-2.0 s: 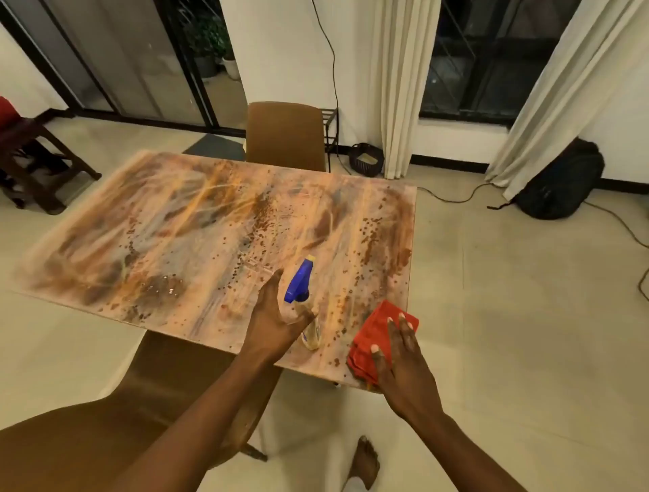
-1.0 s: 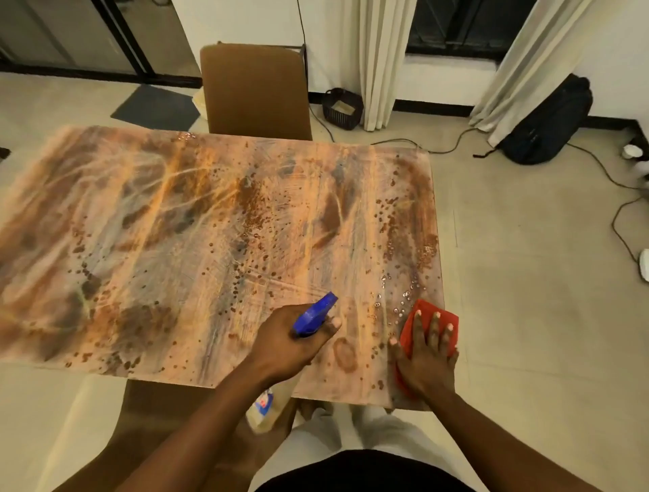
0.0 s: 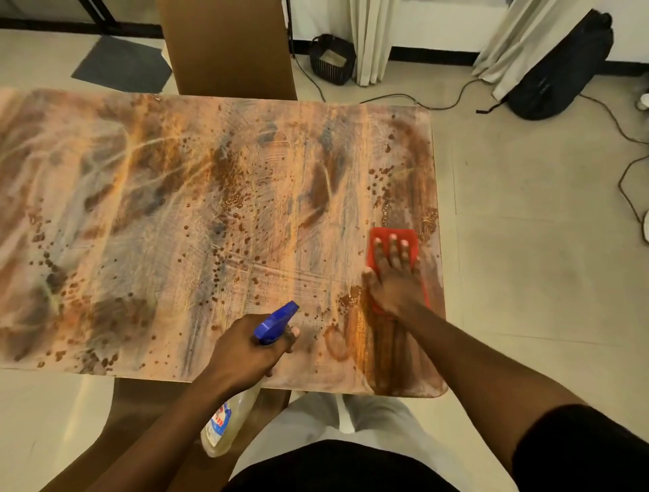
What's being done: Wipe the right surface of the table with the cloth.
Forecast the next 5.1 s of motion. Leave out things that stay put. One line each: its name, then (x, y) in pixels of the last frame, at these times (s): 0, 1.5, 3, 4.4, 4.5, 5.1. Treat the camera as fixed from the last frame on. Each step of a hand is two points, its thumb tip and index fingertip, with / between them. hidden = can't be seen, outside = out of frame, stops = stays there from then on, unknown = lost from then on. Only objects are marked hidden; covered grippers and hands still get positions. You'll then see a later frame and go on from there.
spray bottle with blue nozzle: (241, 385) (256, 370) (295, 233) (255, 197) (249, 197) (238, 201)
red cloth: (396, 264) (398, 359) (421, 187) (407, 115) (379, 111) (282, 263)
left hand: (294, 328)/(285, 347) (301, 314)/(296, 321) (320, 176)/(314, 200) (280, 155)/(274, 165) (274, 156)/(264, 169) (266, 146)/(249, 176)
right hand: (369, 268)/(382, 239) (386, 384)/(378, 347) (405, 189)/(412, 165) (386, 111)/(398, 93) (358, 110)/(366, 90) (265, 295)/(250, 278)

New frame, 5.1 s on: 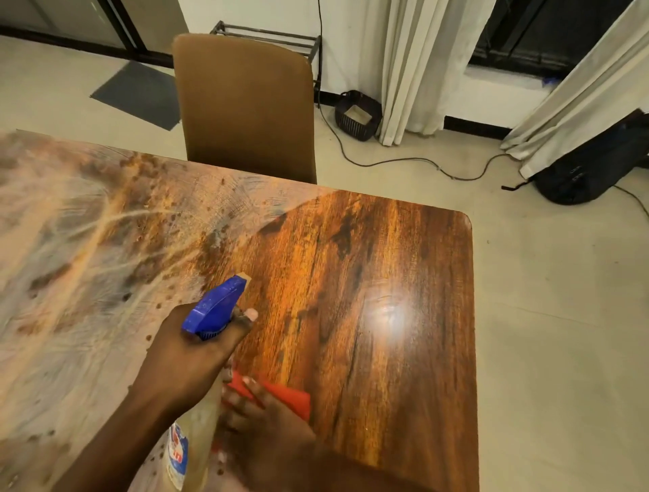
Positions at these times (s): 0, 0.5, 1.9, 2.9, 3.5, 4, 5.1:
spray bottle with blue nozzle: (201, 396) outside outside outside outside outside outside
red cloth: (266, 399) (427, 344) (429, 484) outside (303, 449) outside (41, 439)
left hand: (257, 312)/(228, 341) (228, 405)/(211, 435) outside outside outside outside outside
right hand: (234, 456)/(219, 419) (409, 352)/(409, 315) outside/(407, 455) outside (288, 474)/(279, 422) outside (7, 486)/outside

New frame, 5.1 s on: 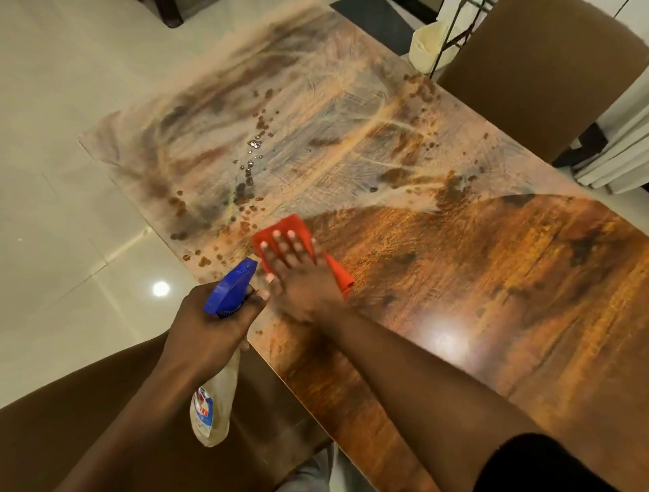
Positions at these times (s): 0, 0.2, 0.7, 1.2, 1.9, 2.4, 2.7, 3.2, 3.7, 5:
spray bottle with blue nozzle: (221, 360) (232, 357) (334, 315) (388, 246) (406, 224) (419, 214) (390, 214) (360, 245) (317, 295) outside
red cloth: (296, 257) (294, 317) (493, 340) (583, 229) (423, 277) (612, 221) (460, 138) (352, 291) (568, 263) outside
left hand: (263, 289)/(248, 313) (281, 283)/(266, 306) (382, 248)/(359, 281) (441, 190)/(418, 211) (459, 169)/(435, 186) (479, 162)/(441, 184) (441, 168)/(414, 185) (428, 179)/(377, 208) (374, 232)/(334, 251) outside
right hand: (270, 273)/(269, 236) (255, 353)/(246, 330) (471, 352)/(472, 315) (559, 210)/(583, 198) (406, 295)/(396, 264) (579, 199)/(607, 192) (435, 135)/(450, 113) (327, 316)/(316, 288) (543, 255)/(563, 231) outside

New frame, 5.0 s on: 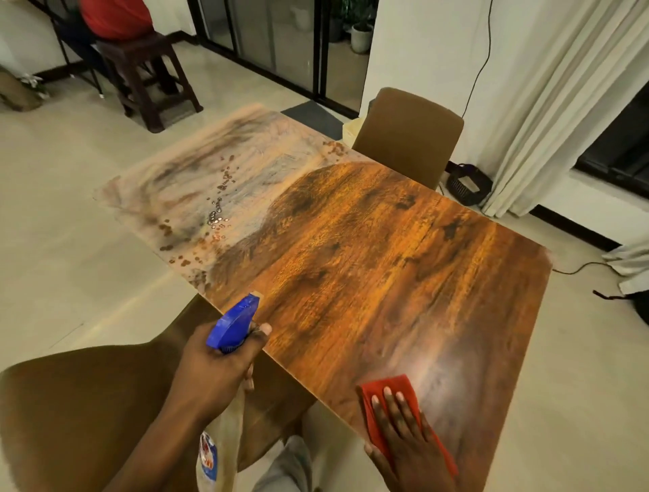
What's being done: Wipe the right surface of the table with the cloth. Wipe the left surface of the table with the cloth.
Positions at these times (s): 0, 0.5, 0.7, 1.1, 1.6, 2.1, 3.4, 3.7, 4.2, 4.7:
spray bottle with blue nozzle: (225, 406) outside outside outside outside outside (7, 139) (20, 120) (40, 111) (41, 109)
red cloth: (401, 418) (327, 458) (285, 481) outside outside outside (233, 270) (162, 209) (183, 246) (184, 207)
left hand: (265, 329)/(250, 352) (164, 408)/(155, 431) (38, 450)/(26, 474) outside outside outside (59, 140)/(45, 141) (66, 123)/(57, 127) (80, 113)/(77, 122) (77, 110)/(79, 122)

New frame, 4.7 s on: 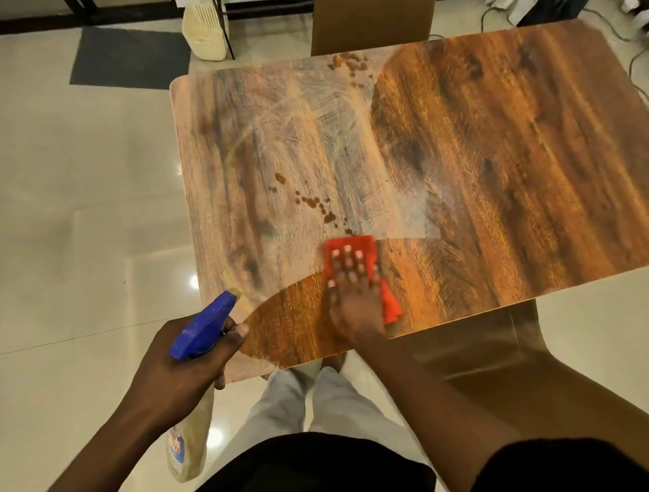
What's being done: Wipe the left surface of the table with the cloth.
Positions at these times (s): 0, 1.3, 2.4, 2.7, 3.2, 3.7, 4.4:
spray bottle with blue nozzle: (196, 394) (206, 359) (196, 380) (194, 384) (211, 379) (194, 388) (152, 454)
red cloth: (358, 276) (254, 303) (300, 224) (272, 297) (475, 220) (278, 262) (369, 245)
left hand: (244, 327)/(234, 339) (239, 291)/(225, 317) (242, 314)/(236, 326) (238, 316)/(224, 342) (257, 316)/(238, 349) (236, 318)/(223, 346) (191, 375)/(184, 401)
right hand: (332, 284)/(339, 251) (229, 344)/(211, 316) (275, 237)/(276, 205) (259, 326)/(242, 299) (456, 210)/(474, 195) (254, 282)/(245, 249) (357, 249)/(357, 219)

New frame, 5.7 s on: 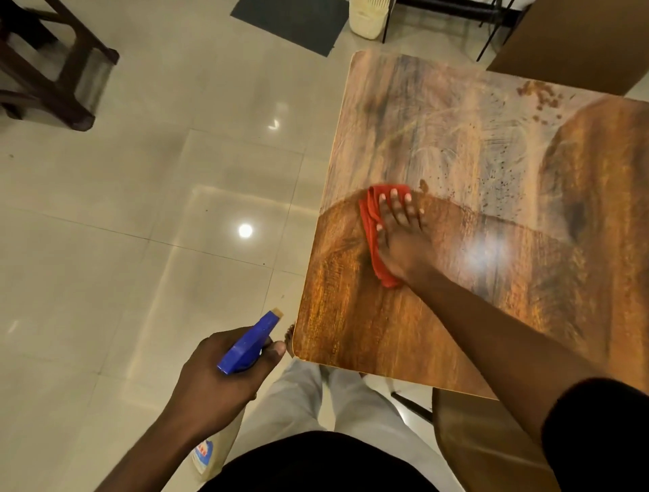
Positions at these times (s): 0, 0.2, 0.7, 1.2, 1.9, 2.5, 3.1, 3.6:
spray bottle with blue nozzle: (227, 401) (223, 394) (255, 330) (398, 235) (452, 170) (467, 175) (488, 161) (474, 191)
red cloth: (390, 229) (367, 211) (372, 320) (598, 247) (425, 230) (611, 167) (433, 237) (631, 209)
left hand: (278, 340)/(267, 358) (275, 331)/(263, 349) (305, 274)/(286, 299) (449, 186)/(414, 209) (512, 126)/(453, 155) (521, 138)/(486, 158) (546, 122)/(489, 148) (532, 158)/(476, 185)
right hand: (379, 223)/(387, 194) (335, 216)/(350, 184) (361, 342)/(349, 307) (589, 230)/(615, 225) (409, 248)/(403, 214) (592, 148)/(618, 139) (415, 253)/(408, 221) (611, 189)/(630, 184)

